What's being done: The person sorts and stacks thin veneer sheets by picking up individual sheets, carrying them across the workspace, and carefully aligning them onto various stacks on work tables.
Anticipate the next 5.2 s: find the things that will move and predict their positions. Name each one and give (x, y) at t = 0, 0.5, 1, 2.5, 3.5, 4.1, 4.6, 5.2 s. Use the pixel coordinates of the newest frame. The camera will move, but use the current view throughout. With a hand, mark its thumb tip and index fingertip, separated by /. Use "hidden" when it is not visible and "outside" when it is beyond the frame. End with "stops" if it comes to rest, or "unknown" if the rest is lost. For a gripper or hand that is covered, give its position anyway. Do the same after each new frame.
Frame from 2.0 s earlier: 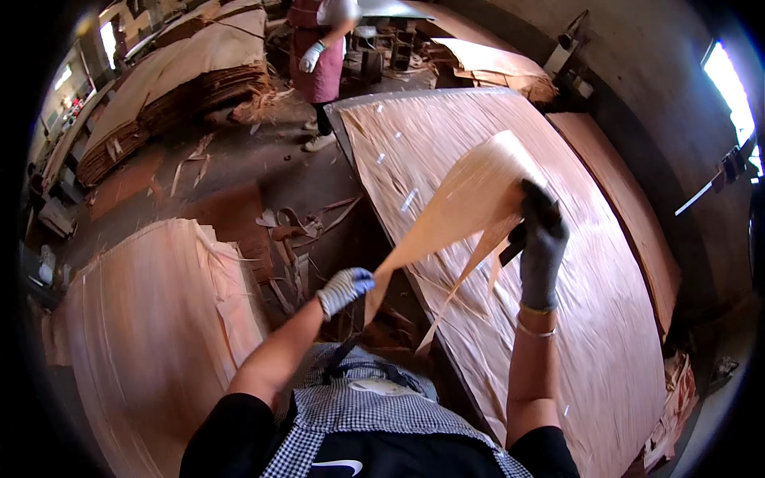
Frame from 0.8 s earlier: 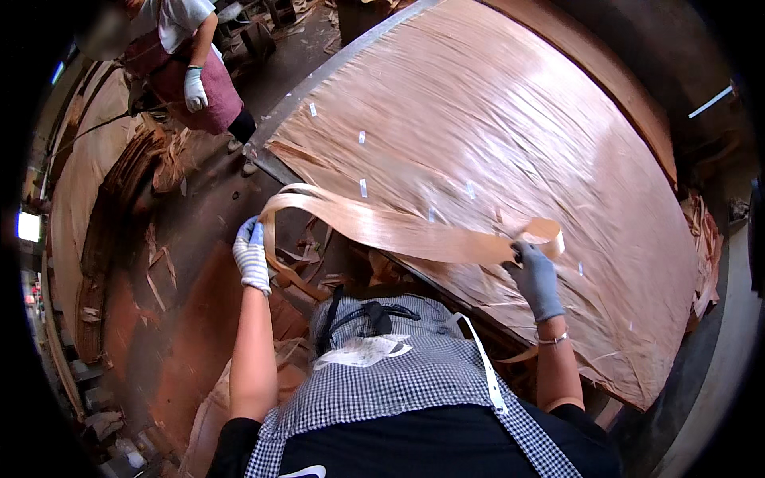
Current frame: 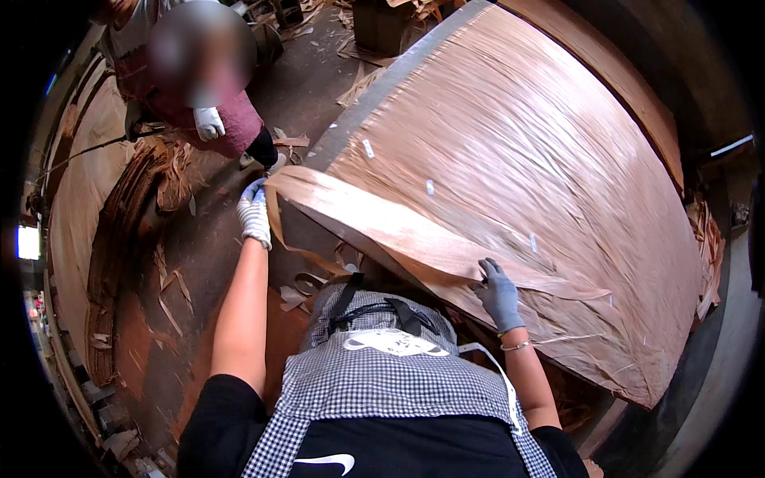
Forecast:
long narrow veneer strip: (406, 233) (404, 226) (400, 220) (367, 233) (368, 229) (362, 238) (385, 244) (402, 250)
small black knife: (484, 275) (483, 254) (482, 247) (451, 263) (406, 244) (337, 198) (454, 300) (459, 273)
left hand: (263, 187)/(265, 179) (290, 210)/(277, 199) (287, 185)/(298, 198) (266, 179)/(259, 182) (341, 220)/(332, 189) (341, 221)/(327, 186) (338, 218)/(323, 182) (334, 215)/(320, 180)
right hand: (474, 285)/(484, 262) (475, 262)/(491, 244) (472, 254)/(483, 240) (445, 269)/(452, 264) (401, 252)/(409, 250) (348, 200)/(350, 195) (462, 310)/(463, 306) (464, 284)/(470, 271)

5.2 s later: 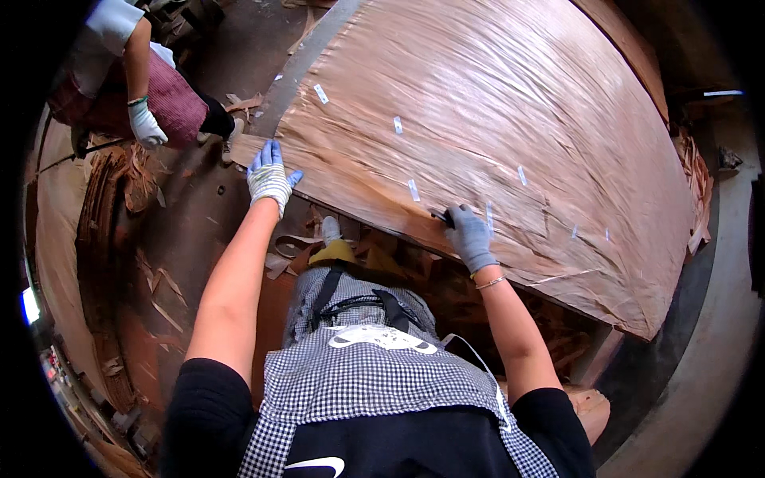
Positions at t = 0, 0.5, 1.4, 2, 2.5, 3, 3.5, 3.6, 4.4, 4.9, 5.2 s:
long narrow veneer strip: (377, 203) (381, 206) (252, 141) stops
small black knife: (443, 217) (559, 300) (518, 306) (437, 231) (446, 235) (394, 201) (390, 217) (413, 222) (313, 151) (301, 181) (295, 186)
white tape strip: hidden hidden (490, 291) (434, 249) (453, 286) (368, 216) (337, 214) (348, 233) (254, 133) (254, 153) (246, 173)
left hand: (297, 176)/(274, 141) (296, 178)/(272, 144) (357, 222)/(367, 200) (385, 237)/(398, 216) (403, 241)/(420, 226) (343, 197)/(349, 161) (356, 210)/(377, 192) (358, 209)/(378, 192) (276, 173)/(291, 144) (278, 167)/(295, 143) (263, 188)/(283, 173)
right hand: (451, 228)/(455, 214) (547, 318)/(534, 306) (506, 314)/(504, 306) (426, 239)/(424, 240) (442, 245)/(446, 243) (380, 211)/(381, 214) (386, 219)/(392, 224) (400, 230)/(407, 231) (296, 151)/(295, 158) (285, 182)/(289, 188) (280, 189)/(288, 192)

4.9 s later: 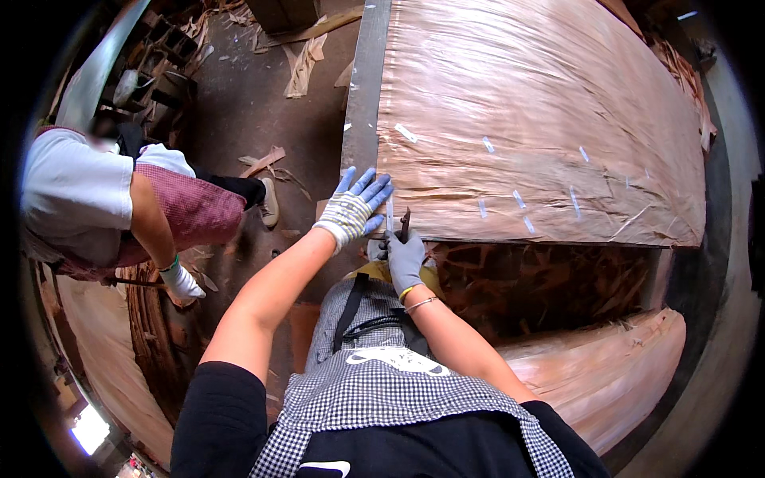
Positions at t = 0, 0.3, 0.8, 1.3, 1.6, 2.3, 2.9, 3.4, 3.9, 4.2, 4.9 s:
long narrow veneer strip: (460, 223) (460, 223) (460, 223) (460, 223) (460, 223) (460, 223) (460, 223) (460, 223) (460, 220) (470, 203) (458, 212)
small black knife: (405, 225) (400, 231) (478, 213) (465, 186) (474, 260) (375, 213) (373, 229) (420, 220) (437, 218) (442, 212) (452, 290)
white tape strip: (390, 221) (389, 245) (464, 249) (457, 204) (447, 192) stops
left hand: (380, 220)/(389, 190) (372, 245)/(389, 224) (398, 215)/(403, 183) (439, 213)/(451, 180) (410, 194)/(415, 166) (368, 221)/(370, 193) (366, 221)/(369, 193) (360, 283)/(367, 264) (396, 199)/(400, 185) (400, 178)/(401, 170) (378, 231)/(385, 199)
right hand: (388, 231)/(394, 235) (387, 239)/(394, 240) (462, 224)/(461, 226) (455, 196)/(464, 202) (464, 262)/(471, 261) (381, 227)/(388, 220) (376, 254)/(384, 241) (423, 239)/(430, 223) (442, 224)/(442, 209) (454, 228)/(458, 203) (462, 297)/(462, 280)

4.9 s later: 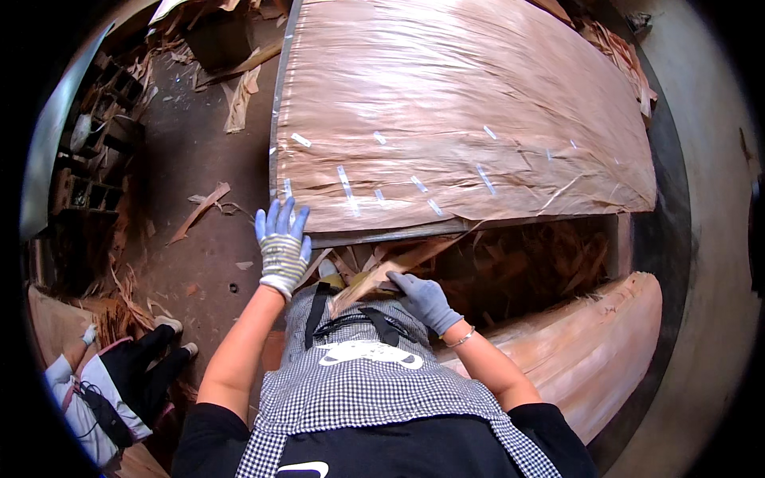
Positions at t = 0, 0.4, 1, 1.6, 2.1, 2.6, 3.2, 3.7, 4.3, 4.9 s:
small black knife: (388, 287) (493, 215) (471, 208) (515, 204) (508, 215) (601, 275) (631, 297) (652, 309) (645, 284) (650, 309)
left hand: (307, 241)/(307, 210) (400, 269)/(399, 251) (469, 234)/(471, 241) (468, 238)/(462, 239) (432, 268)/(425, 266) (523, 248)/(513, 246) (626, 241)/(624, 240) (647, 221)/(649, 219) (639, 184)/(640, 173) (651, 211)/(654, 206)
right hand: (400, 292)/(396, 275) (491, 221)/(494, 215) (470, 214)/(472, 213) (509, 211)/(511, 206) (509, 221)/(510, 216) (601, 277)/(599, 273) (631, 297)/(628, 298) (650, 305)/(649, 305) (646, 286)/(644, 286) (650, 308)/(650, 307)

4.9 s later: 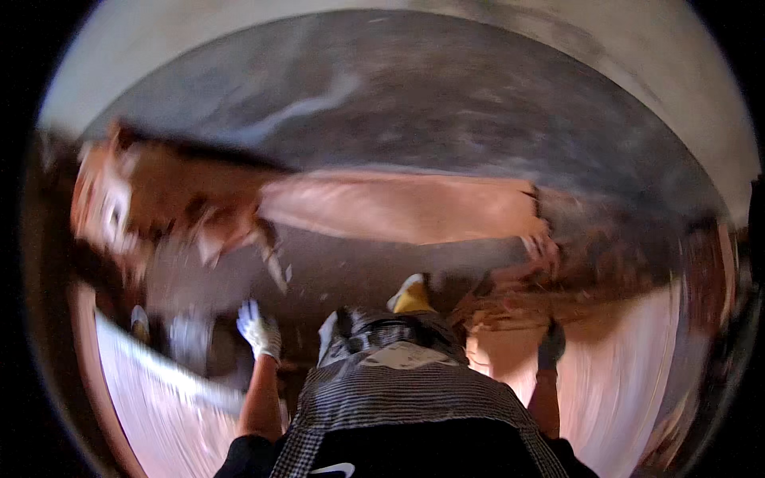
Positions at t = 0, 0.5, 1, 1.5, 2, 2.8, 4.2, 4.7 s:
large wrinkled veneer sheet: (167, 430) (167, 430) (167, 430) (167, 430) (167, 430) (167, 430) outside outside
small black knife: (552, 326) (573, 335) (571, 341) hidden hidden (520, 335) hidden hidden
long bamboo stick: (654, 396) (654, 396) (654, 396) (668, 380) (665, 391) (549, 446) (314, 464) (200, 384)
left hand: (266, 320)/(250, 302) (437, 213)/(442, 200) (627, 251)/(633, 251) (652, 263)/(657, 266) (653, 267)/(662, 270) (523, 281)/(515, 288) (260, 446)/(270, 448) outside
right hand: (548, 328)/(547, 321) (568, 340)/(570, 338) (569, 336)/(567, 337) (529, 286)/(525, 288) (472, 252)/(466, 252) (527, 333)/(526, 339) (224, 290)/(227, 290) (169, 285)/(171, 288)

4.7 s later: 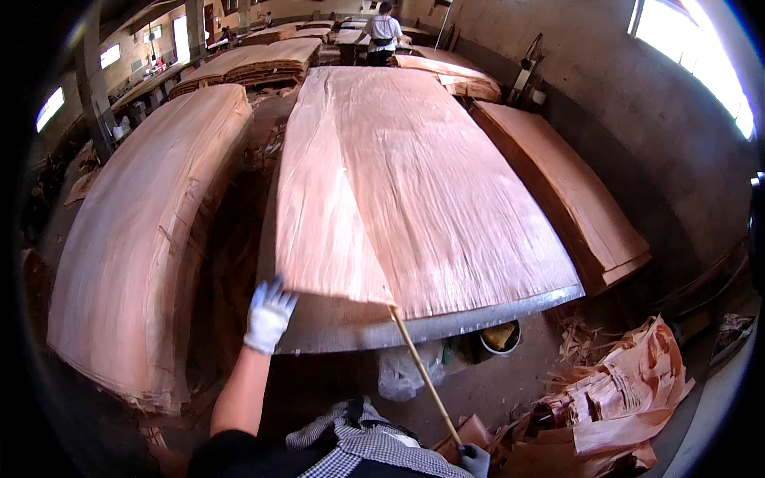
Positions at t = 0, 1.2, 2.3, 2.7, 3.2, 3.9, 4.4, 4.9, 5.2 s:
large wrinkled veneer sheet: (400, 179) (558, 208) (610, 200) (595, 212) (591, 223) (577, 225) (570, 229) (567, 232) (569, 254)
small black knife: hidden (599, 298) (661, 255) (654, 259) (649, 265) (621, 282) stops
long bamboo stick: (412, 353) (562, 282) hidden hidden hidden hidden hidden hidden hidden
left hand: (267, 286)/(279, 281) (482, 285)/(478, 291) (606, 267)/(604, 278) (554, 297)/(553, 308) (549, 302)/(547, 300) (551, 299)/(548, 298) (536, 304)/(532, 303) (538, 306)/(534, 307) (553, 305)/(548, 312)
right hand: (462, 454)/(461, 451) (596, 284)/(590, 289) (656, 256)/(654, 257) (650, 259)/(649, 260) (643, 268)/(643, 268) (618, 283)/(619, 282) stops

